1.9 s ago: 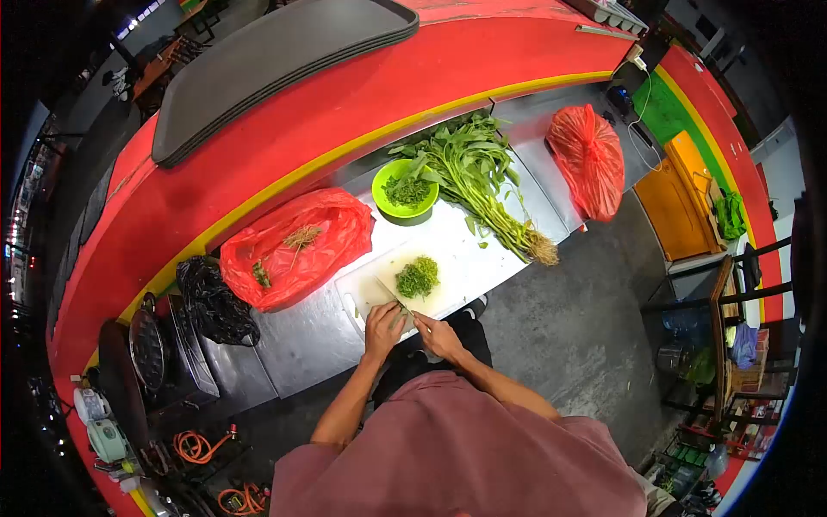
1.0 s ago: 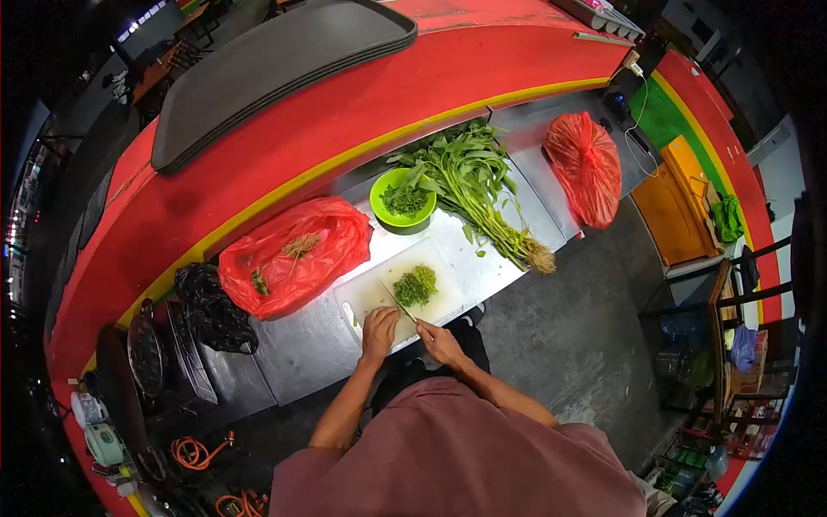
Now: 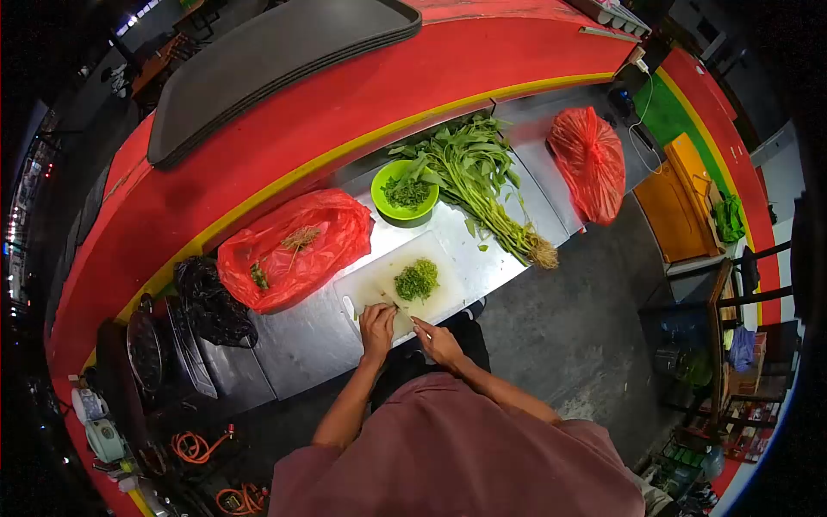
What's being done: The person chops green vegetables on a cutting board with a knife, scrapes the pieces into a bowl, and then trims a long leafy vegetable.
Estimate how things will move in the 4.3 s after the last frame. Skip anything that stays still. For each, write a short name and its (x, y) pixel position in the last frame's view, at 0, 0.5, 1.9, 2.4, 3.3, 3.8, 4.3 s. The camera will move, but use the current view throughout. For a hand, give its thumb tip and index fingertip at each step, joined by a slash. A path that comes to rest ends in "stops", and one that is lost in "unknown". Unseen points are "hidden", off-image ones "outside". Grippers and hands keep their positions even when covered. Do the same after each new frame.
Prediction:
kitchen knife: (399, 309) (390, 299) (382, 303) (400, 303) (389, 301) stops

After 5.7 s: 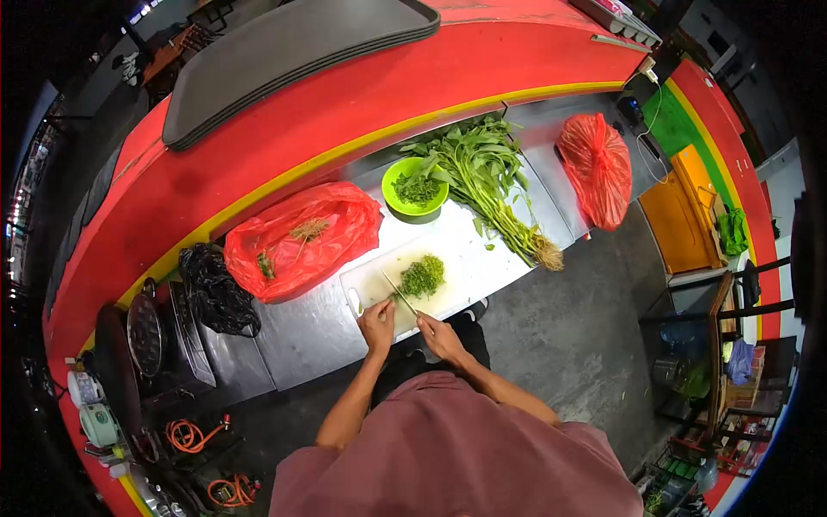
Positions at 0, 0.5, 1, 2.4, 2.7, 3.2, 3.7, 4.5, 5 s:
kitchen knife: (403, 297) (404, 298) (403, 303) (394, 302) (393, 305) (396, 303) (402, 306) (388, 301) (389, 308)
left hand: (392, 301)/(389, 298) (388, 306)/(385, 304) (391, 304)/(387, 296) (387, 307)/(388, 302) (388, 310)/(388, 305) (389, 318)/(390, 304) (390, 313)/(389, 305) (392, 324)/(391, 308) (393, 327)/(389, 309)
right hand: (420, 318)/(417, 309) (423, 320)/(421, 313) (423, 324)/(420, 316) (412, 320)/(410, 311) (412, 323)/(409, 311) (413, 320)/(411, 310) (419, 322)/(418, 314) (404, 315)/(401, 304) (411, 323)/(407, 311)

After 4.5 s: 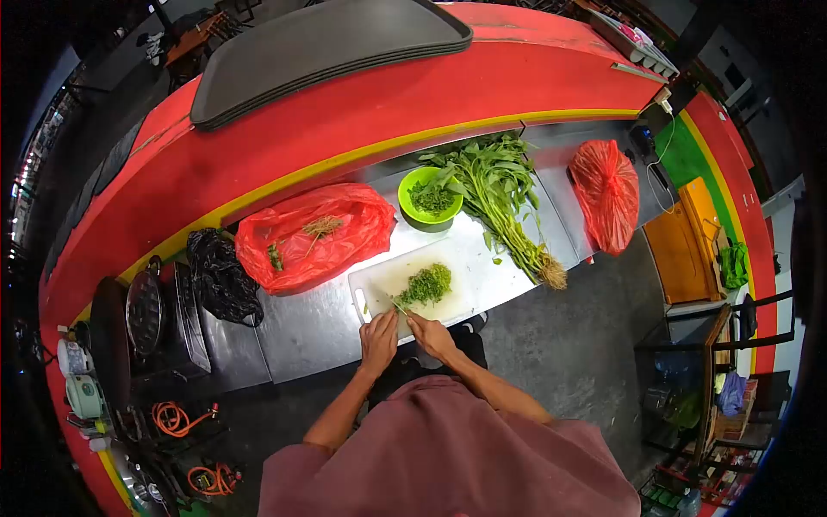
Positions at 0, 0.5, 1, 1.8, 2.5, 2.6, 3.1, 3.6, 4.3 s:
kitchen knife: (394, 304) (394, 311) (423, 312) (449, 284) (448, 271) (454, 264) (448, 277) (445, 272) (449, 279)
left hand: (395, 327)/(396, 311) (397, 330)/(395, 312) (404, 322)/(391, 298) (444, 285)/(428, 259) (431, 276)/(427, 262) (427, 273)/(422, 259) (446, 288)/(429, 260) (442, 303)/(423, 261) (451, 291)/(436, 253)
right hand: (409, 319)/(406, 308) (415, 327)/(412, 315) (437, 329)/(434, 318) (460, 303)/(462, 296) (463, 292)/(463, 288) (468, 286)/(467, 283) (460, 297)/(459, 290) (461, 294)/(459, 286) (460, 300)/(463, 293)

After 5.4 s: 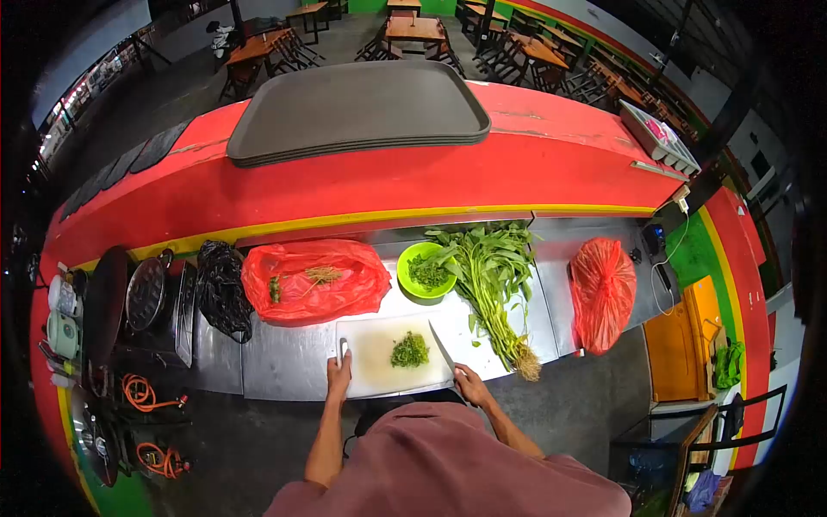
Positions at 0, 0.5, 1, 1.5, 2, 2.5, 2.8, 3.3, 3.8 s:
kitchen knife: (443, 349) (467, 312) (478, 264) (492, 284) (488, 280) (483, 277) (474, 261) (485, 256) (427, 314)
white cutting board: (395, 354) (391, 356) (391, 343) (385, 334) (388, 326) (385, 325) (388, 323) stops
pile of chopped greens: (410, 350) (409, 350) (409, 332) (405, 318) (408, 311) (406, 309) (410, 307) (406, 306) (413, 295)
left hand: (349, 349)/(347, 358) (348, 356)/(345, 364) (348, 352)/(347, 360) (346, 341)/(344, 346) (350, 330)/(348, 337) (348, 329)/(346, 339) (351, 327)/(349, 335) (349, 327)/(347, 336) (350, 318)/(348, 328)
right hand: (455, 366)/(452, 362) (479, 327)/(472, 329) (491, 267)/(492, 269) (512, 290)/(516, 303) (500, 281)/(501, 293) (500, 279)/(506, 292) (489, 266)/(490, 271) (500, 267)/(498, 275) (458, 320)/(451, 324)

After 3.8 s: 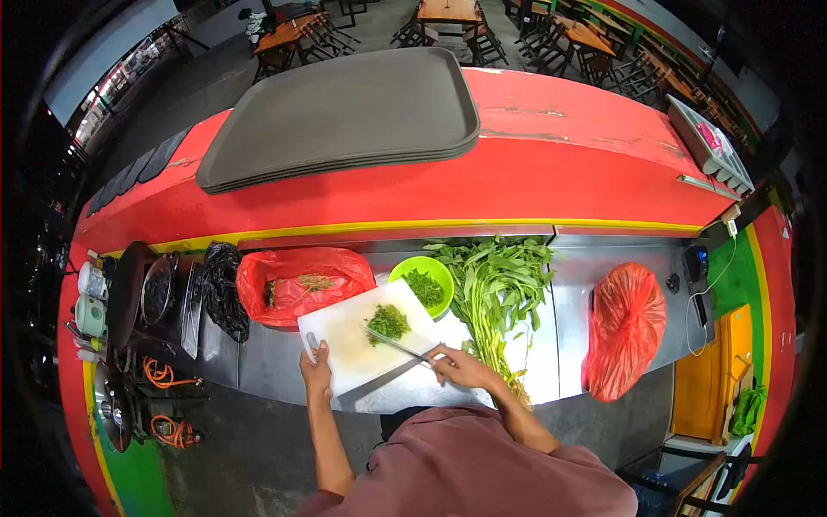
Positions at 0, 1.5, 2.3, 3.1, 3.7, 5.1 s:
kitchen knife: (401, 346) (397, 329) (404, 318) (408, 310) (418, 305) (384, 332)
pile of chopped greens: (388, 324) (396, 313) (402, 306) (407, 300) (423, 288) (423, 288)
right hand: (431, 359)/(428, 359) (423, 339)/(425, 342) (428, 332)/(430, 335) (430, 324)/(432, 325) (434, 316)/(438, 320) (412, 342)/(409, 348)

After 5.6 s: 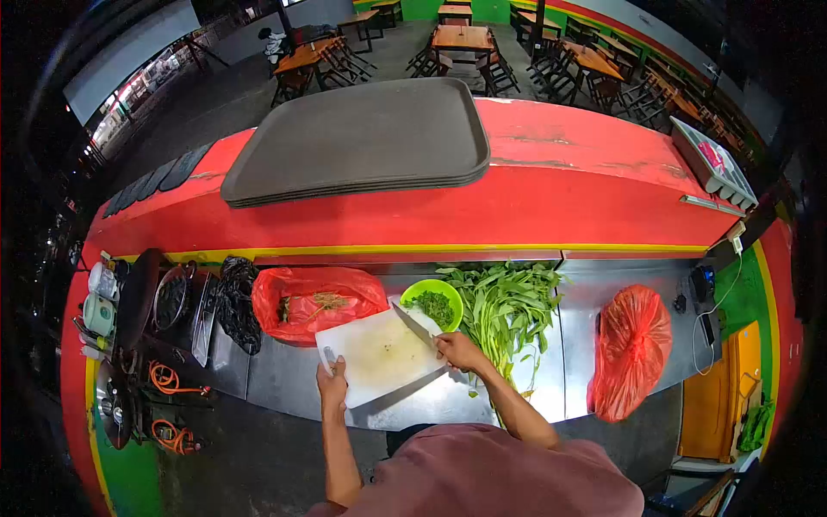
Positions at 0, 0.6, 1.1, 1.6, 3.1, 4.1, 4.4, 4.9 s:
kitchen knife: (416, 327) (433, 323) (398, 354) (440, 324) (432, 318) (410, 343) (433, 323) (431, 323)
right hand: (435, 337)/(433, 343) (447, 327)/(447, 342) (430, 362)/(424, 362) (453, 330)/(452, 335) (446, 327)/(448, 331) (439, 357)/(436, 359) (451, 340)/(451, 342) (445, 336)/(443, 336)

